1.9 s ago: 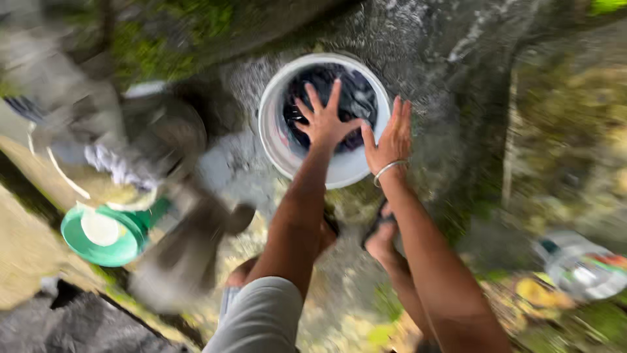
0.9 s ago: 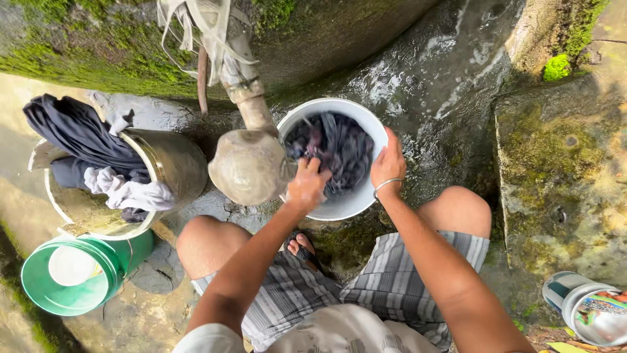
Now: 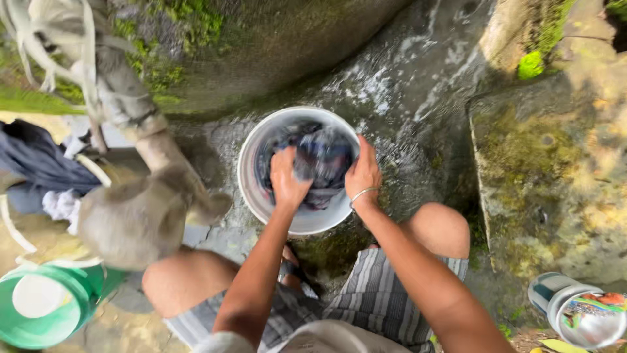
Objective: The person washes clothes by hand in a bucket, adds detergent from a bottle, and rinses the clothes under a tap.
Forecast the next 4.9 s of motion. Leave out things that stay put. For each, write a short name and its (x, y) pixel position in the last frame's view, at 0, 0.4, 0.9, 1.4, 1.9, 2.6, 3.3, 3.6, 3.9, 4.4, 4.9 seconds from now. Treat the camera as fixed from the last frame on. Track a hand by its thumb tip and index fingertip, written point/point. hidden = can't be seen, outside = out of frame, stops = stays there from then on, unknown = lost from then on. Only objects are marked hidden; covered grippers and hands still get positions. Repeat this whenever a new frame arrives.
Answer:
wet dark patterned clothes: (310, 162) (304, 169) (298, 165) (306, 166) (305, 176) (310, 165) (312, 159) (302, 166) (301, 164) (315, 164) (303, 163)
left hand: (312, 177)/(295, 151) (316, 185)/(313, 154) (335, 151)/(327, 135) (303, 191)/(291, 182) (331, 159)/(330, 143) (311, 183)/(304, 177) (315, 139)/(303, 122) (287, 187)/(280, 168) (340, 174)/(341, 145) (328, 164)/(311, 138) (324, 188)/(328, 147)

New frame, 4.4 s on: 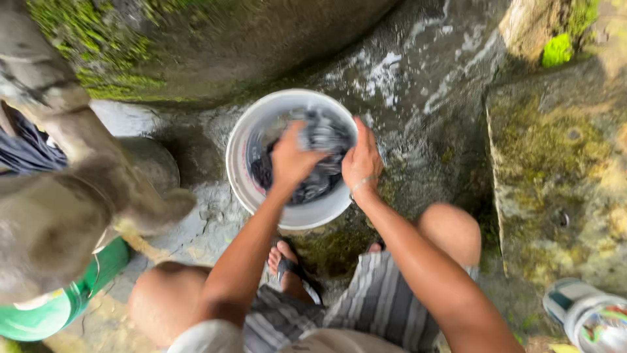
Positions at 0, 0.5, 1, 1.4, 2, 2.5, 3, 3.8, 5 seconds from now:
white plastic bucket: (294, 159) (293, 157) (290, 149) (287, 156) (289, 157) (286, 152) (291, 150) (292, 155) (288, 148)
wet dark patterned clothes: (310, 155) (298, 154) (299, 155) (298, 156) (300, 169) (302, 149) (293, 153) (296, 141) (301, 138)
left hand: (324, 155)/(306, 128) (320, 180)/(324, 137) (315, 140)/(307, 118) (291, 190)/(282, 172) (329, 150)/(329, 122) (290, 168)/(282, 145) (331, 166)/(332, 129) (279, 172)/(267, 138) (278, 169)/(273, 140)
right hand: (357, 148)/(361, 118) (355, 145)/(356, 114) (355, 139)/(356, 109) (350, 144)/(351, 112) (355, 141)/(354, 111) (353, 138)/(353, 108) (356, 137)/(355, 105) (353, 137)/(352, 107) (349, 131)/(348, 101)

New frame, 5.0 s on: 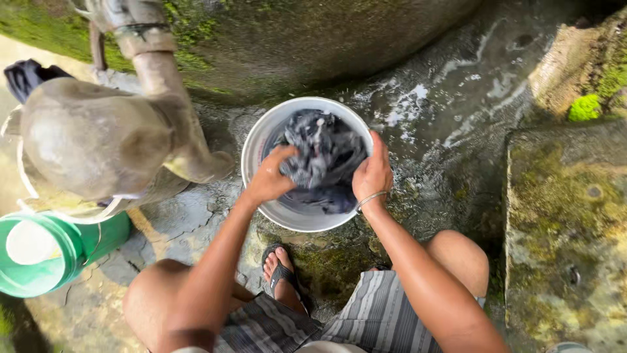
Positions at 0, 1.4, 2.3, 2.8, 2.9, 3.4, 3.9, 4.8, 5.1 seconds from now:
white plastic bucket: (308, 164) (330, 163) (360, 158) (363, 142) (361, 147) (351, 157) (340, 157) (347, 146) (353, 150)
wet dark patterned clothes: (321, 157) (321, 164) (342, 167) (344, 148) (340, 153) (329, 166) (340, 161) (333, 139) (340, 149)
left hand: (292, 182)/(294, 153) (283, 163)/(280, 149) (293, 143)/(296, 114) (307, 143)/(299, 112) (307, 149)/(296, 117) (291, 162)/(285, 133) (276, 162)/(271, 130) (289, 153)/(280, 120) (293, 157)/(283, 121)
right hand: (369, 160)/(374, 131) (379, 196)/(395, 171) (324, 128)/(353, 128) (346, 140)/(376, 129) (358, 155)/(390, 108) (340, 158)/(360, 140) (311, 162)/(325, 140) (374, 112)/(386, 122) (337, 171)/(351, 169)

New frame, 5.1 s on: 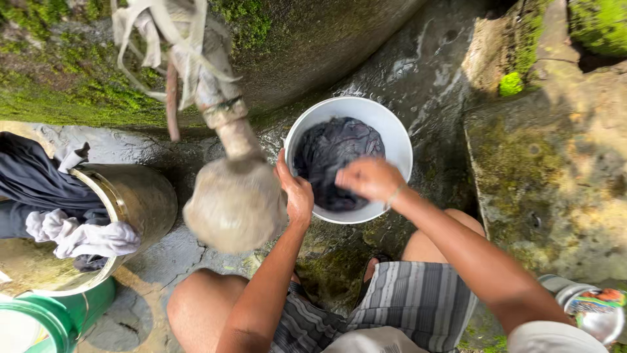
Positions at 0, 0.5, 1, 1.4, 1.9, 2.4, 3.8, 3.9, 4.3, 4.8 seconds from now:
white plastic bucket: (349, 160) (347, 162) (357, 143) (341, 158) (345, 176) (349, 165) (350, 161) (348, 162) (351, 167) (351, 170)
wet dark patterned clothes: (339, 162) (329, 171) (334, 156) (360, 167) (335, 179) (332, 183) (336, 165) (339, 160) (336, 166) (336, 178)
left hand: (294, 179)/(280, 148) (289, 183)/(279, 150) (311, 182)/(288, 153) (299, 191)/(276, 162) (286, 167)/(276, 156) (287, 170)/(278, 154) (288, 170)/(279, 152) (289, 172)/(279, 154) (291, 178)/(281, 159) (290, 180)/(280, 160)
right hand: (341, 181)/(350, 177) (319, 145)/(340, 150) (321, 134)/(336, 138) (349, 160)/(371, 148) (320, 162)/(339, 139) (304, 151)/(319, 146) (301, 166)/(310, 159) (315, 166)/(324, 158) (346, 193)/(356, 176) (308, 191)/(321, 174)

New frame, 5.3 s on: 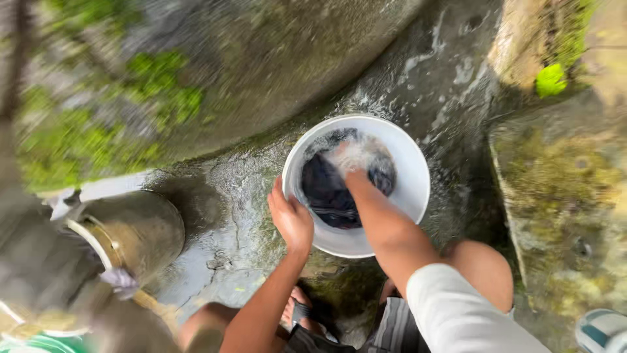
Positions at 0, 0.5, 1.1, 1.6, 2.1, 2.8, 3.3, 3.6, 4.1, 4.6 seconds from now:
white plastic bucket: (356, 185) (351, 186) (356, 187) (361, 184) (356, 189) (357, 179) (351, 172) (334, 189) (333, 202) (314, 217)
wet dark patterned clothes: (342, 186) (360, 178) (345, 187) (350, 187) (349, 187) (349, 178) (340, 191) (327, 235) (333, 192) (361, 183)
left hand: (289, 196)/(278, 176) (292, 192)/(282, 171) (291, 195)/(283, 172) (292, 192)/(283, 168) (293, 193)/(284, 171) (290, 187)/(281, 163) (295, 180)/(279, 161) (279, 201)/(264, 178) (281, 213)/(264, 192) (276, 222)/(258, 205)
right hand: (321, 160)/(337, 155) (367, 206)/(379, 177) (326, 199)/(331, 164) (329, 166)/(329, 150) (346, 214)/(354, 197) (331, 163)/(345, 139) (347, 184)/(354, 164) (367, 237)/(380, 225) (317, 223)/(317, 189) (327, 189)/(335, 174)

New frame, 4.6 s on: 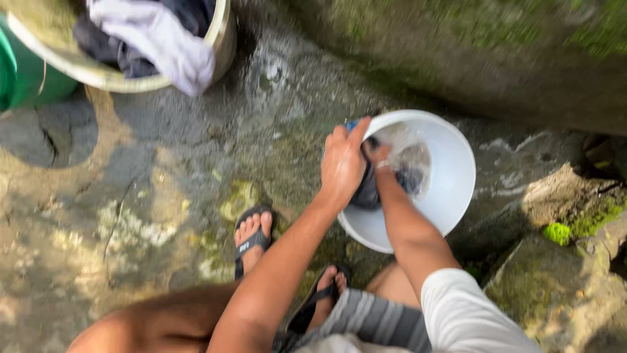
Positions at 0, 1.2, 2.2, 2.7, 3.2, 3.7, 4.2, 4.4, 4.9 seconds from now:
white plastic bucket: (405, 181) (323, 174) (326, 182) (331, 179) (334, 182) (331, 182) (343, 195) (343, 200) (331, 179)
wet dark patterned clothes: (382, 178) (329, 170) (344, 170) (321, 183) (327, 180) (340, 174) (341, 180) (320, 199) (348, 179)
left hand: (357, 148)/(365, 121) (262, 144)/(267, 114) (271, 152)/(274, 122) (270, 149)/(274, 119) (278, 149)/(283, 121) (280, 150)/(285, 120) (289, 160)/(296, 131) (289, 164)/(295, 137) (284, 154)/(290, 125)
right hand: (355, 156)/(368, 151) (302, 141)/(310, 128) (302, 170)/(303, 145) (304, 162)/(319, 140) (325, 172)/(342, 151) (336, 135)/(360, 132) (332, 213)/(353, 209) (335, 220)/(350, 196) (335, 155)/(352, 136)

